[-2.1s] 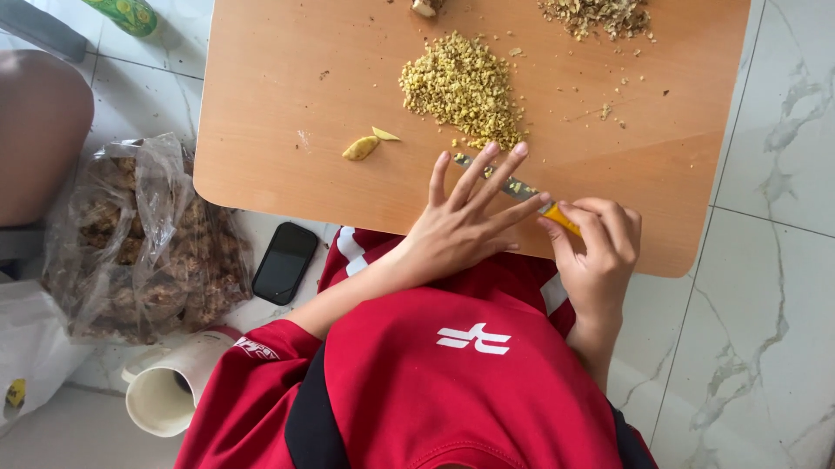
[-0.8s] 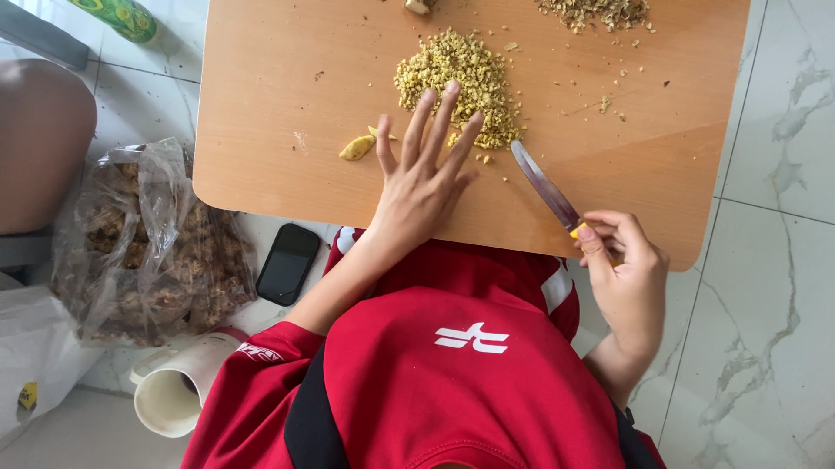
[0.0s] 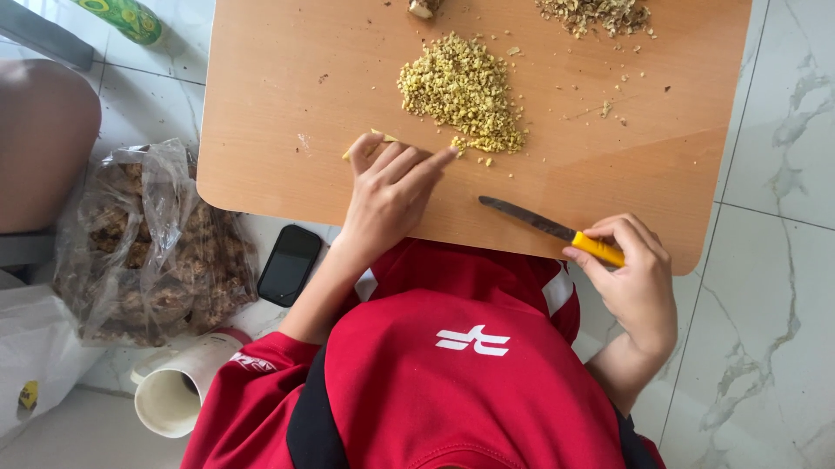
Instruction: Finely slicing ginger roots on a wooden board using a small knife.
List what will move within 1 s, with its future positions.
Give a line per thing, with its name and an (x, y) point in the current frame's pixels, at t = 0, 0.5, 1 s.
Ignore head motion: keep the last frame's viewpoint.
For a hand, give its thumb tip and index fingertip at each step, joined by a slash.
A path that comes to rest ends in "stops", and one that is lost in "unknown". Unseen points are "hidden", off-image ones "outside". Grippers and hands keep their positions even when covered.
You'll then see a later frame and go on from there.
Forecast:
left hand: (438, 167)/(452, 157) (369, 142)/(374, 106) (452, 161)/(451, 110)

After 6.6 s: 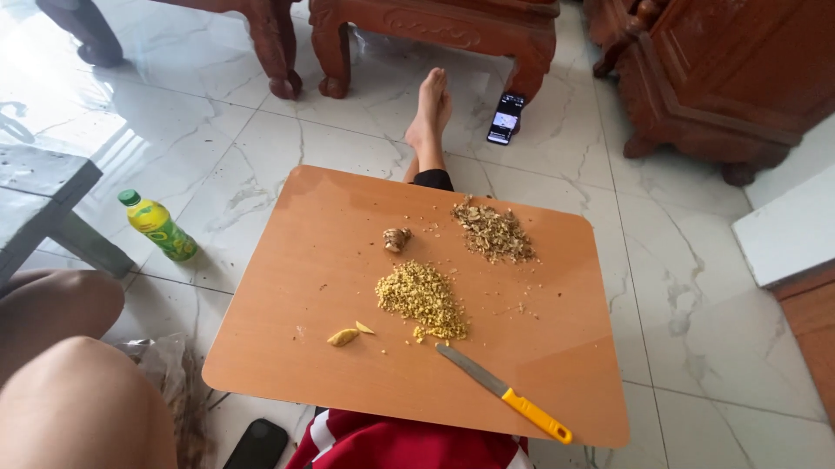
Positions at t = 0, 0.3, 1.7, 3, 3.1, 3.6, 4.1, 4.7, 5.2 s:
small knife with yellow handle: (502, 391) (502, 391) (504, 407) (489, 415) (489, 415) (483, 410) (480, 406) (474, 397) (472, 390)
thin peeled ginger sliver: (364, 328) (364, 328) hidden hidden hidden hidden hidden (441, 357) (441, 355)

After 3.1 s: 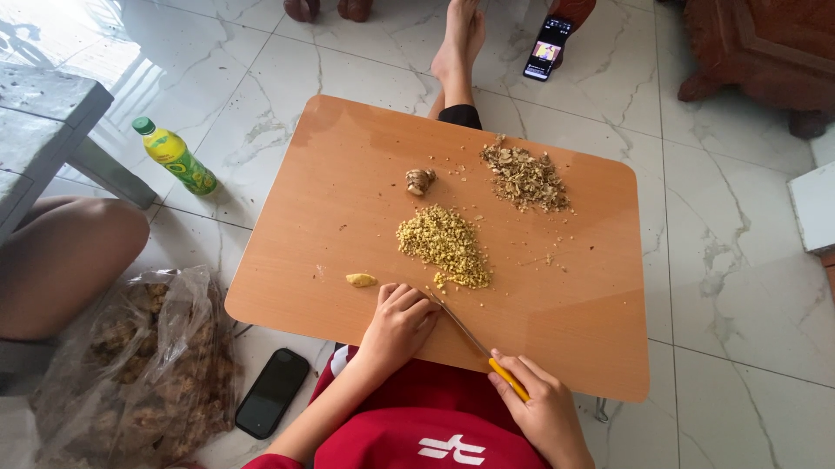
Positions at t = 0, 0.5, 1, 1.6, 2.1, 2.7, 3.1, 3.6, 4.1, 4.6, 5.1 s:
small knife with yellow handle: (484, 352) (478, 347) (475, 343) (468, 335) (466, 329) (492, 346) (491, 339) (486, 341) (474, 330) (486, 346) (474, 337)
right hand: (492, 379)/(495, 358) (488, 376)/(491, 353) (486, 372)/(487, 349) (473, 356)/(478, 335) (473, 352)/(477, 330) (500, 371)/(503, 350) (498, 365)/(503, 347) (495, 365)/(498, 344) (485, 353)/(489, 332) (494, 371)/(499, 353) (486, 361)/(488, 339)

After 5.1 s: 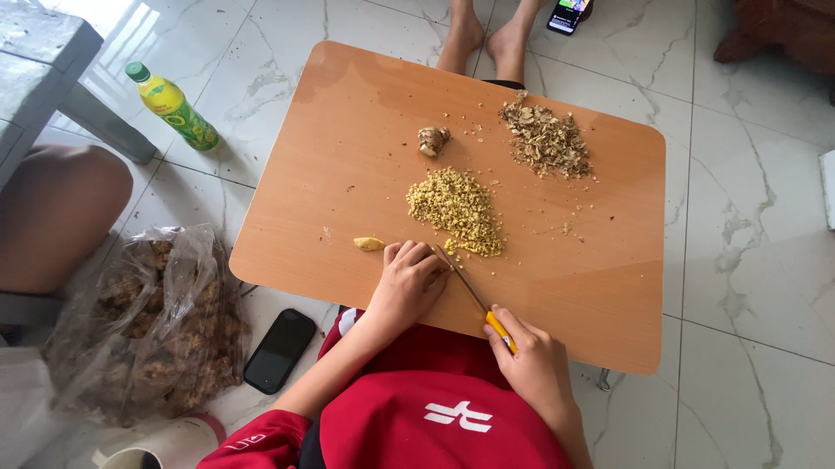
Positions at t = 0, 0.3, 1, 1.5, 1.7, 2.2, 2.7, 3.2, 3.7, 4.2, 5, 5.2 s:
small knife with yellow handle: (481, 306) (501, 317) (489, 323) (486, 312) (486, 311) (494, 320) (493, 319) stops
right hand: (493, 331)/(496, 309) (508, 342)/(513, 323) (497, 346)/(504, 330) (494, 336)/(500, 322) (493, 334)/(499, 320) (501, 344)/(508, 336) (499, 344)/(506, 332) (498, 342)/(505, 332) (499, 341)/(505, 329) (499, 337)/(506, 326) (500, 342)/(507, 333) (496, 336)/(506, 330)

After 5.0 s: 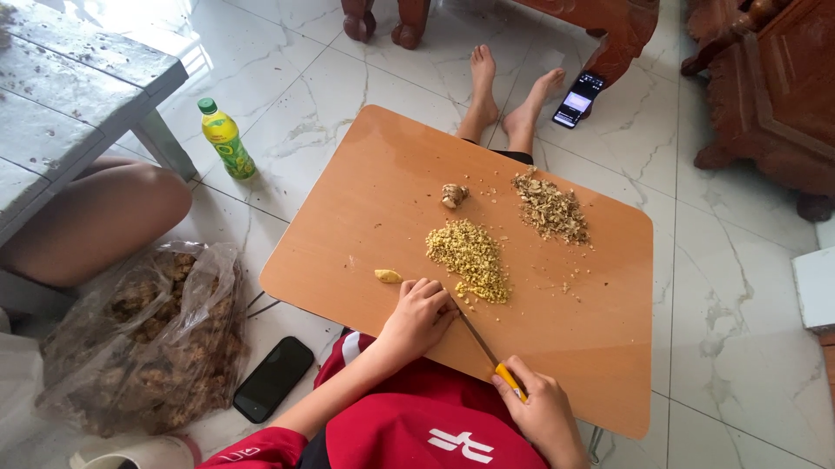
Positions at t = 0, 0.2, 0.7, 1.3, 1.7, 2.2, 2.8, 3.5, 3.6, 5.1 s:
left hand: (453, 313)/(447, 309) (454, 314)/(448, 311) (453, 311)/(447, 307) (455, 313)/(448, 312) (454, 314)/(452, 310) (454, 313)/(453, 308) (455, 315)/(452, 311) (456, 314)/(454, 310) (456, 315)/(454, 310) (401, 296)/(412, 281)

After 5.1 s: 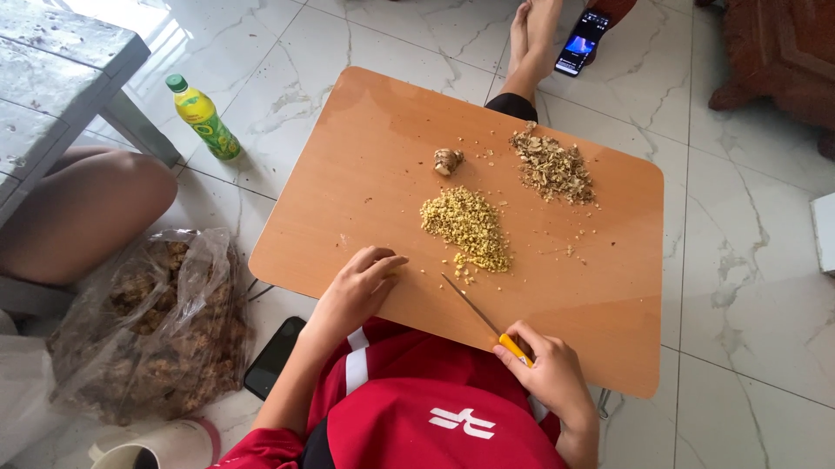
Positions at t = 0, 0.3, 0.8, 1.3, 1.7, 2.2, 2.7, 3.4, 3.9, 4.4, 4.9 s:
small knife with yellow handle: (494, 330) (494, 328) (495, 321) (495, 325) (486, 325) (478, 311) (515, 327) (503, 323) (496, 317) stops
thick peeled ginger piece: hidden (433, 276) (443, 280) (443, 281) (443, 281) (439, 285) (434, 276) (427, 263) stops
left hand: (395, 278)/(405, 262) (434, 288)/(430, 277) (435, 290)/(443, 281) (439, 294)/(443, 288) (440, 293)/(444, 290) (440, 293)/(444, 286) (428, 275)/(435, 260) (458, 297)/(469, 281) (453, 288)/(462, 278) stops
right hand: (497, 350)/(508, 344) (496, 355)/(510, 346) (506, 349)/(506, 339) (504, 351)/(504, 342) (494, 345)/(502, 341) (485, 331)/(494, 329) (518, 351)/(526, 349) (511, 347)/(519, 344) (502, 336)/(511, 338) (499, 333)/(509, 335) (500, 334)/(509, 331)

